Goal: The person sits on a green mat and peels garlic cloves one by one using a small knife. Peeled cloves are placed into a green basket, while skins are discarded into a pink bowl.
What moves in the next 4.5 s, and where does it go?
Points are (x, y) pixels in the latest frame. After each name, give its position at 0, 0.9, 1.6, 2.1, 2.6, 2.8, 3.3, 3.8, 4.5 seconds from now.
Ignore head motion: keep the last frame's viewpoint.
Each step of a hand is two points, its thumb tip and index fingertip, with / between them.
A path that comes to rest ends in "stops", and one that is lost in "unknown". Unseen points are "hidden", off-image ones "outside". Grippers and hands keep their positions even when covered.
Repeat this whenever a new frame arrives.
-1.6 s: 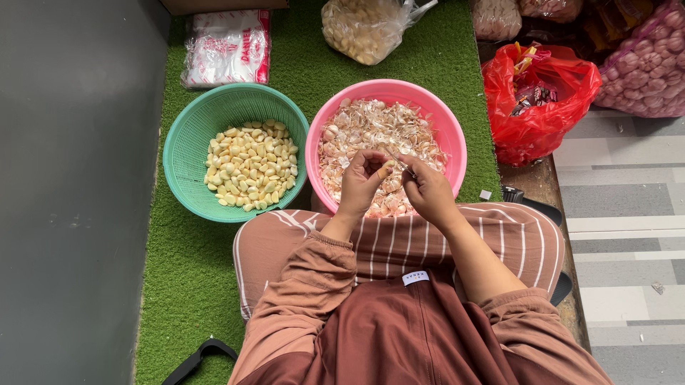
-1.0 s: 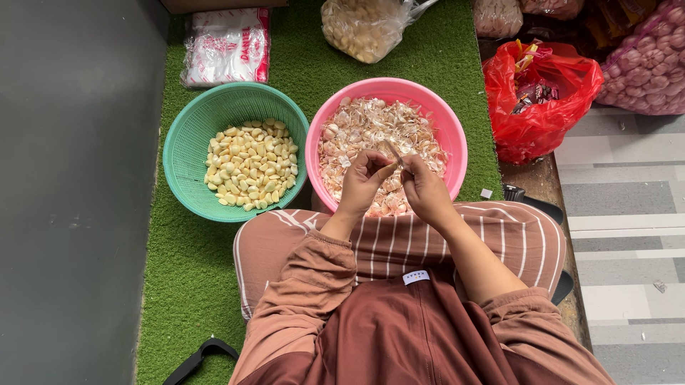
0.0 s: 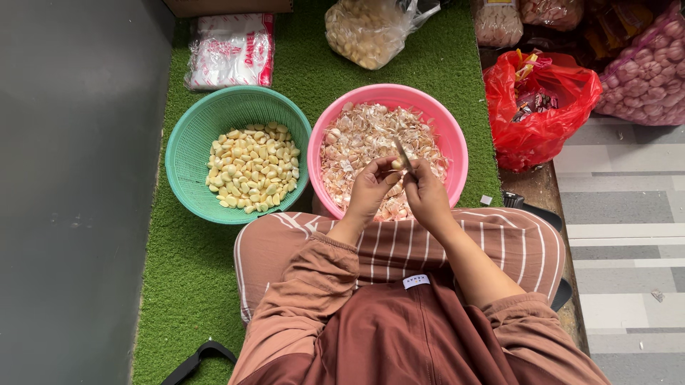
small knife: (405, 159) (404, 168) (407, 160) (408, 161) (411, 165) (406, 166) (395, 175) (388, 189) (396, 174)
small garlic clove: (396, 164) (362, 156) hidden hidden hidden hidden hidden hidden hidden
chunk of garlic cloves: hidden hidden hidden hidden (390, 172) (390, 174) (386, 180) (377, 184) (365, 178)
left hand: (397, 175)/(396, 158) (360, 152)/(363, 153) (364, 172)/(364, 159) (371, 198)/(373, 193) (391, 175)/(397, 163) (397, 180)/(397, 166) (399, 172)/(399, 165) (385, 175)/(382, 166) (363, 165)/(370, 163)
right hand: (406, 177)/(408, 170) (410, 183)/(402, 167) (407, 174)/(407, 164) (409, 176)/(410, 166) (394, 180)/(395, 176) (394, 186)/(397, 169) (392, 188)/(398, 175) (387, 198)/(388, 179) (379, 186)/(382, 184)

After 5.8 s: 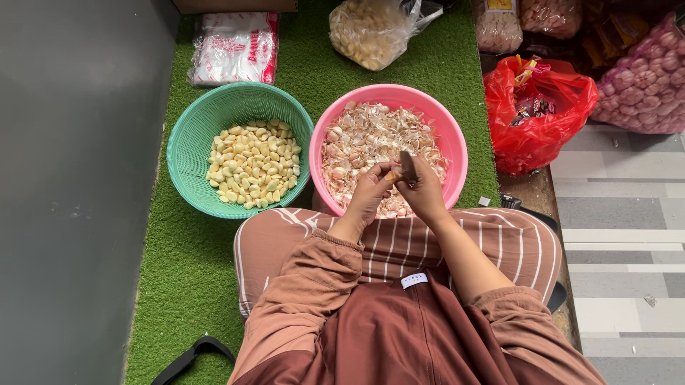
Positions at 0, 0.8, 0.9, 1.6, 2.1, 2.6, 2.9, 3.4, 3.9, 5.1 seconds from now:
small knife: (409, 170) (418, 157) (414, 157) (400, 164) (402, 161) (392, 172) (396, 171) (398, 172) (399, 162) (400, 159)

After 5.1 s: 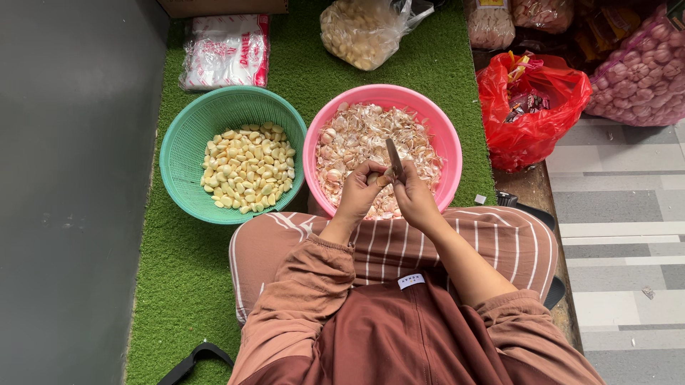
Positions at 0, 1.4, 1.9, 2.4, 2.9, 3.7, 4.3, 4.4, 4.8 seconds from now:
small knife: (395, 160) (388, 164) (389, 165) (380, 172) (387, 176) (384, 172) (392, 170) (385, 167) (386, 165)
right hand: (396, 182)/(394, 170) (395, 187)/(392, 170) stops

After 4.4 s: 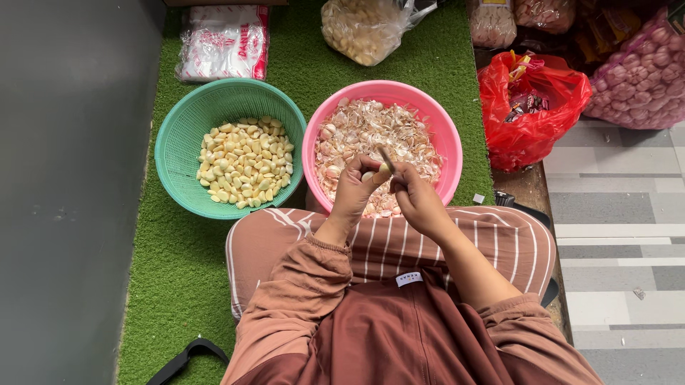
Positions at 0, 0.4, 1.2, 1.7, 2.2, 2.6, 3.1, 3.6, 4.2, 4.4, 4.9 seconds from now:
small knife: (389, 164) (389, 162) (413, 152) (391, 175) (391, 176) (389, 177) (396, 173) (413, 151) (386, 174) (387, 173) (419, 160)
left hand: (385, 172)/(379, 168) (385, 172)/(381, 168) (384, 171)/(383, 160) (382, 174)/(379, 167) (381, 174)/(379, 168) (382, 175)/(380, 168) (381, 179)/(384, 172) (388, 182)/(393, 169) (381, 173)/(380, 162) (383, 173)/(384, 163) (391, 178)/(393, 163)
right hand: (400, 189)/(392, 169) (398, 187)/(396, 165) (413, 173)/(413, 154) (399, 190)/(393, 169) (399, 191)/(393, 169) (395, 189)/(393, 174) (399, 191)/(393, 184) (415, 169)/(414, 163) (398, 185)/(395, 169) (400, 182)/(397, 171) (421, 169)/(420, 155)

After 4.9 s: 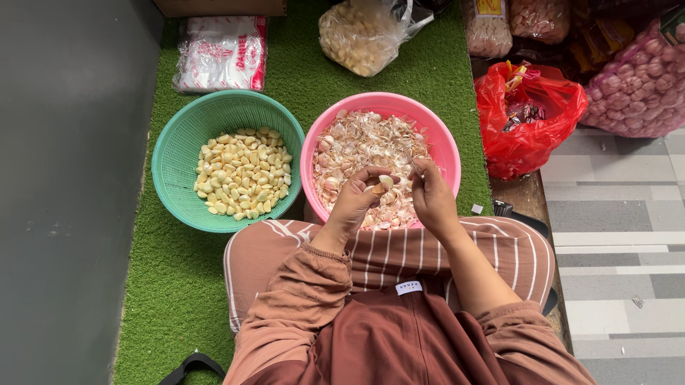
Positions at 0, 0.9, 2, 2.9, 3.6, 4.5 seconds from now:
small knife: (413, 168) (392, 173) stops
right hand: (415, 177)/(414, 163) (401, 189)/(401, 175) (400, 188)/(397, 172) (401, 196)/(400, 162) (396, 195)/(395, 169) (399, 189)/(393, 174)

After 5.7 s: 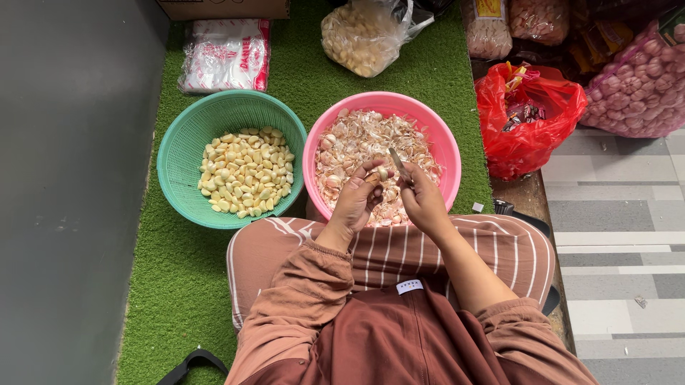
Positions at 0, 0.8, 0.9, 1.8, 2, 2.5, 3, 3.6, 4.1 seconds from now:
small knife: (400, 167) (387, 171) (391, 173) (386, 176) (388, 177) (393, 172) (402, 174) (408, 160) (406, 164)
chunk of garlic cloves: (381, 173) (381, 172) (383, 172) (378, 174) (379, 175) (380, 174) (386, 180) (278, 146) hidden
left hand: (377, 175)/(381, 163) (382, 176)/(383, 168) (383, 176)/(383, 168) (375, 176)/(375, 167) (376, 177)/(376, 168) (376, 178)/(377, 167) (382, 180)/(385, 172) (276, 145)/(267, 139) (323, 153)/(319, 142)

